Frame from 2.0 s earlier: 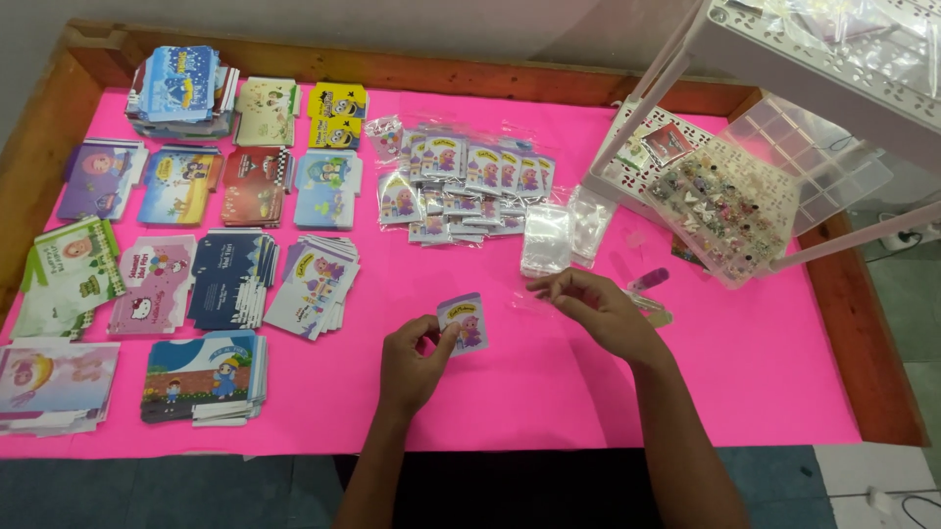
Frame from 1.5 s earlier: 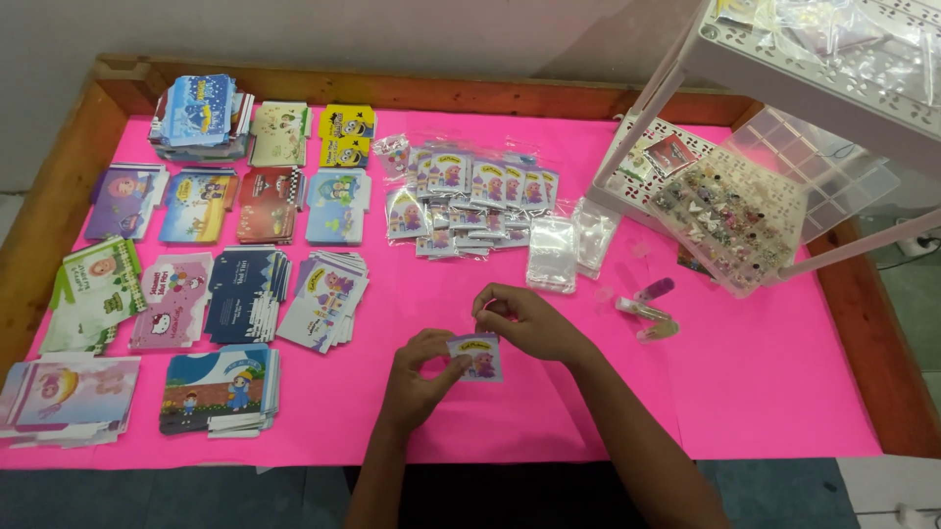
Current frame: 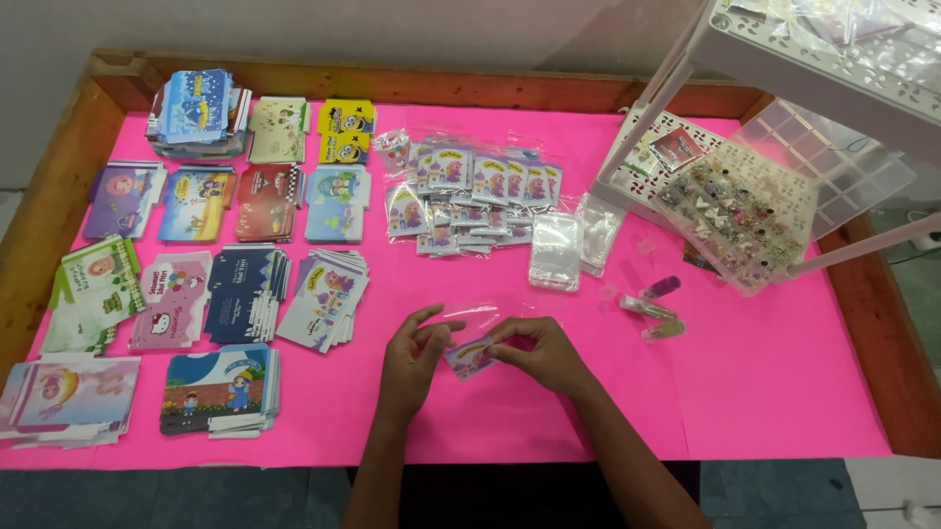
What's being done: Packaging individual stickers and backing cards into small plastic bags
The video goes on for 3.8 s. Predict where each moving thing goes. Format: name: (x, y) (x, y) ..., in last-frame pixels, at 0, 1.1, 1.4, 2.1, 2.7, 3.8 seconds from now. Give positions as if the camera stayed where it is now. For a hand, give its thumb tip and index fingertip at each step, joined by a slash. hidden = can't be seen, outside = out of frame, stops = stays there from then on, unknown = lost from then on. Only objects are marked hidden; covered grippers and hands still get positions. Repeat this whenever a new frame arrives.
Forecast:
purple cartoon card envelope: (472, 357) (475, 279) (471, 286) (470, 310) (469, 313) (445, 343)
small clear plastic bag: (473, 320) (469, 350) (465, 348) (466, 347) (465, 343) (445, 334)
left hand: (448, 332)/(446, 308) (461, 329)/(463, 322) (458, 326)/(463, 322) (455, 324)/(462, 323) (458, 323)/(465, 323) (433, 316)/(445, 313)
right hand: (488, 353)/(485, 345) (491, 279)/(490, 285) (485, 284)/(486, 292) (486, 299)/(492, 277) (484, 292)/(473, 281) (467, 322)/(475, 281)

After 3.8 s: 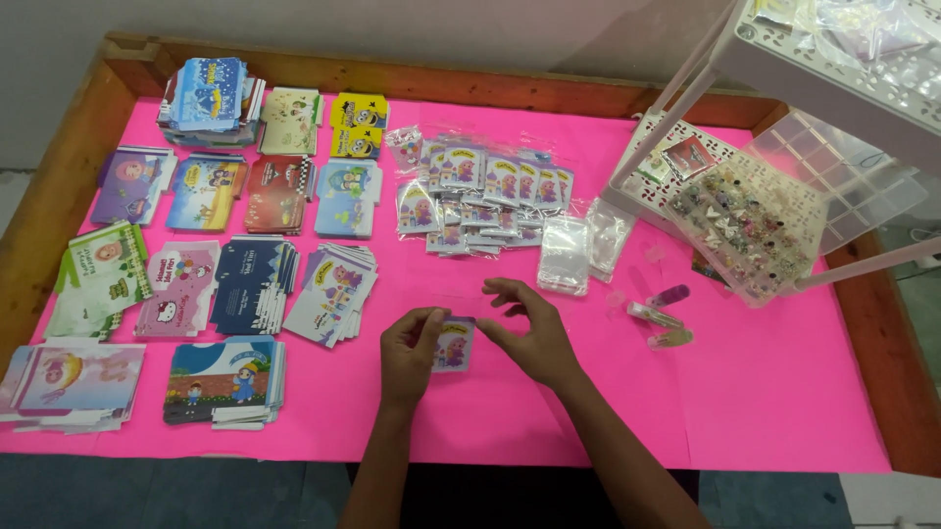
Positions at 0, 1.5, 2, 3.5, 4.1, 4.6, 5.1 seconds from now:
purple cartoon card envelope: (453, 344) hidden hidden (567, 184) stops
small clear plastic bag: (453, 335) hidden hidden (568, 181) stops
purple cartoon card with white back: (328, 294) (328, 294) (328, 294) (435, 297) (477, 301) (475, 308) (476, 309)
left hand: (443, 316)/(454, 315) (440, 315)/(449, 308) (409, 314)/(419, 306) (444, 317)/(438, 322) (476, 341)/(473, 330) (482, 356)/(479, 350) (475, 349)/(475, 342)
right hand: (477, 324)/(486, 284) (488, 321)/(482, 305) (541, 301)/(535, 282) (450, 301)/(452, 288) (502, 331)/(498, 327) (491, 354)/(490, 349) (494, 350)/(492, 341)

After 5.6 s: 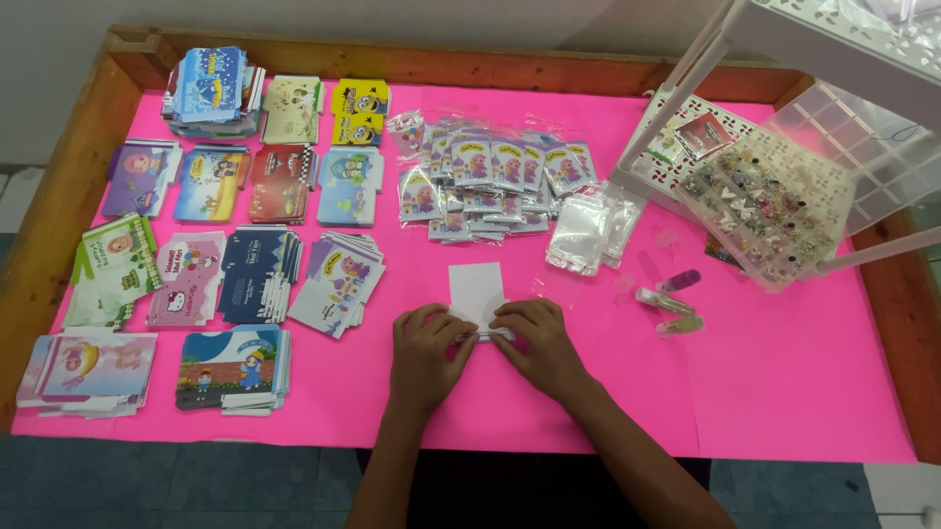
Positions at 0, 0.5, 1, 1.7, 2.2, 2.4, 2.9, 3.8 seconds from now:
purple cartoon card with white back: (476, 300) (477, 301) (477, 301) (477, 301) (486, 306) (490, 315) (491, 308) (492, 308)

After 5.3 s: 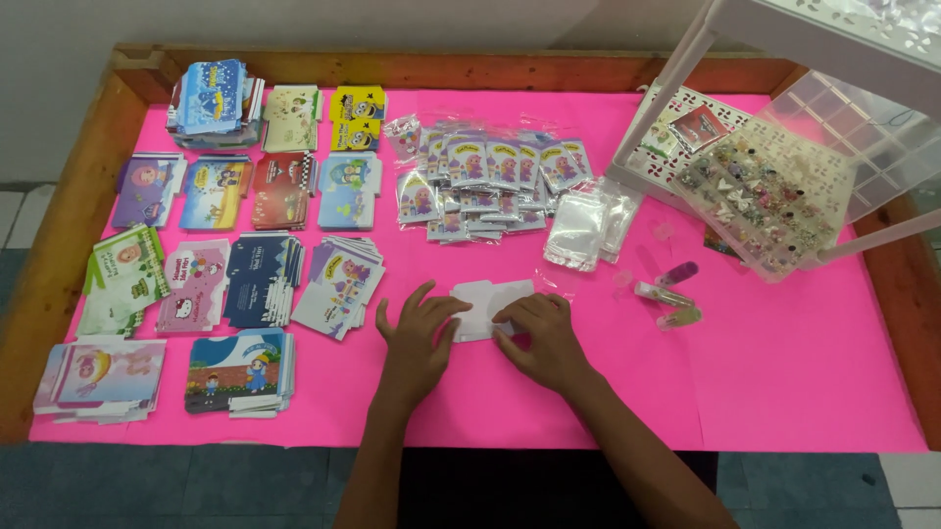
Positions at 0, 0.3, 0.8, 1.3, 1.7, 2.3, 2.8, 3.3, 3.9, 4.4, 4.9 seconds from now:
purple cartoon card with white back: (490, 309) (489, 308) (490, 308) (472, 304) stops
left hand: (457, 323)/(471, 308) (455, 332)/(452, 315) (464, 337)/(459, 318) (453, 339)/(439, 330) (453, 339)/(438, 330) (470, 330)/(447, 321) (464, 334)/(454, 326) (463, 334)/(454, 327) (463, 335)/(456, 331) (463, 334)/(456, 330) (466, 330)/(457, 317)
right hand: (496, 333)/(497, 323) (494, 334)/(495, 324) (493, 333)/(494, 325) (513, 315)/(510, 303) (497, 315)/(509, 293) (496, 309)/(508, 264) (481, 340)/(476, 315) (478, 340)/(476, 322) stops

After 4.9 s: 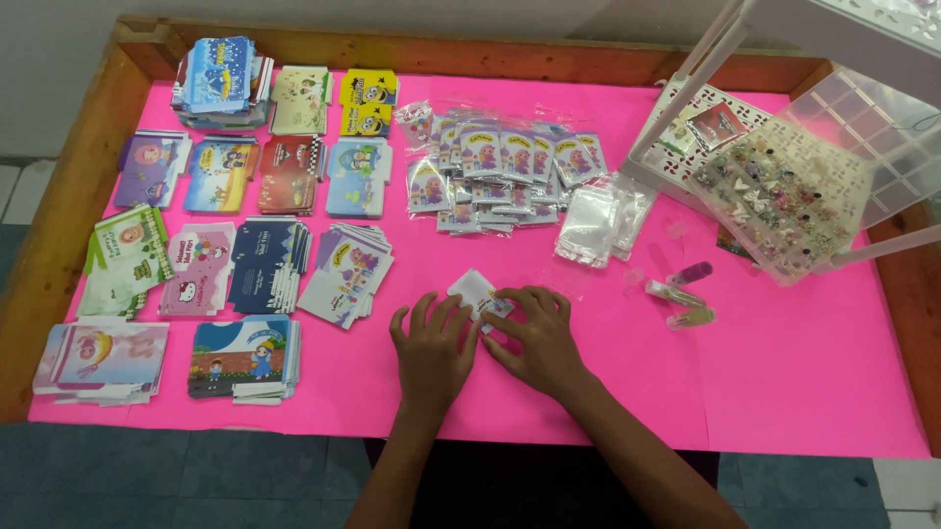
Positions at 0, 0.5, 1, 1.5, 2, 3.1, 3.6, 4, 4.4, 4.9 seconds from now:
purple cartoon card with white back: (478, 298) (478, 298) (477, 298) (480, 299) (478, 298) (484, 302) (482, 300) (480, 300) (484, 303) (492, 322)
left hand: (475, 324)/(467, 310) (479, 322)/(465, 311) (483, 320)/(468, 310) (473, 321)/(495, 294) (481, 318)/(489, 287) (486, 322)/(485, 276) (488, 315)/(470, 270) (482, 310)/(494, 282) (494, 326)/(480, 277) (471, 313)/(476, 295)
right hand: (486, 339)/(483, 318) (488, 339)/(484, 316) (496, 337)/(509, 300) (489, 344)/(509, 299) (490, 343)/(504, 298) (488, 356)/(501, 300) (489, 352)/(501, 300) (489, 353)/(501, 300) (488, 351)/(501, 298) (555, 357)/(563, 319)

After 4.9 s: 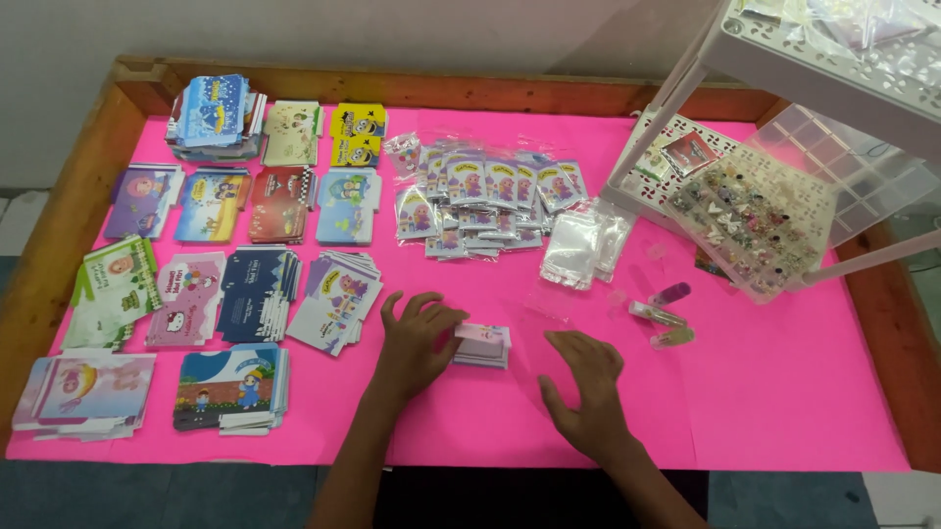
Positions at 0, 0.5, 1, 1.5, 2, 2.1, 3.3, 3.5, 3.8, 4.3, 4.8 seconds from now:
yellowish glue tube: (672, 336) (672, 337) (639, 349) (542, 334) (495, 353) (501, 348) (530, 337) (518, 345) (517, 327) (518, 350) (582, 329)
right hand: (543, 378)/(549, 340) (655, 343)/(691, 358) (644, 358)/(640, 347) (530, 337)/(535, 316) (485, 364)/(495, 347) (489, 357)/(500, 344) (520, 346)/(526, 332) (510, 357)/(515, 340) (506, 337)/(512, 321) (509, 361)/(513, 344) (579, 335)/(583, 324)

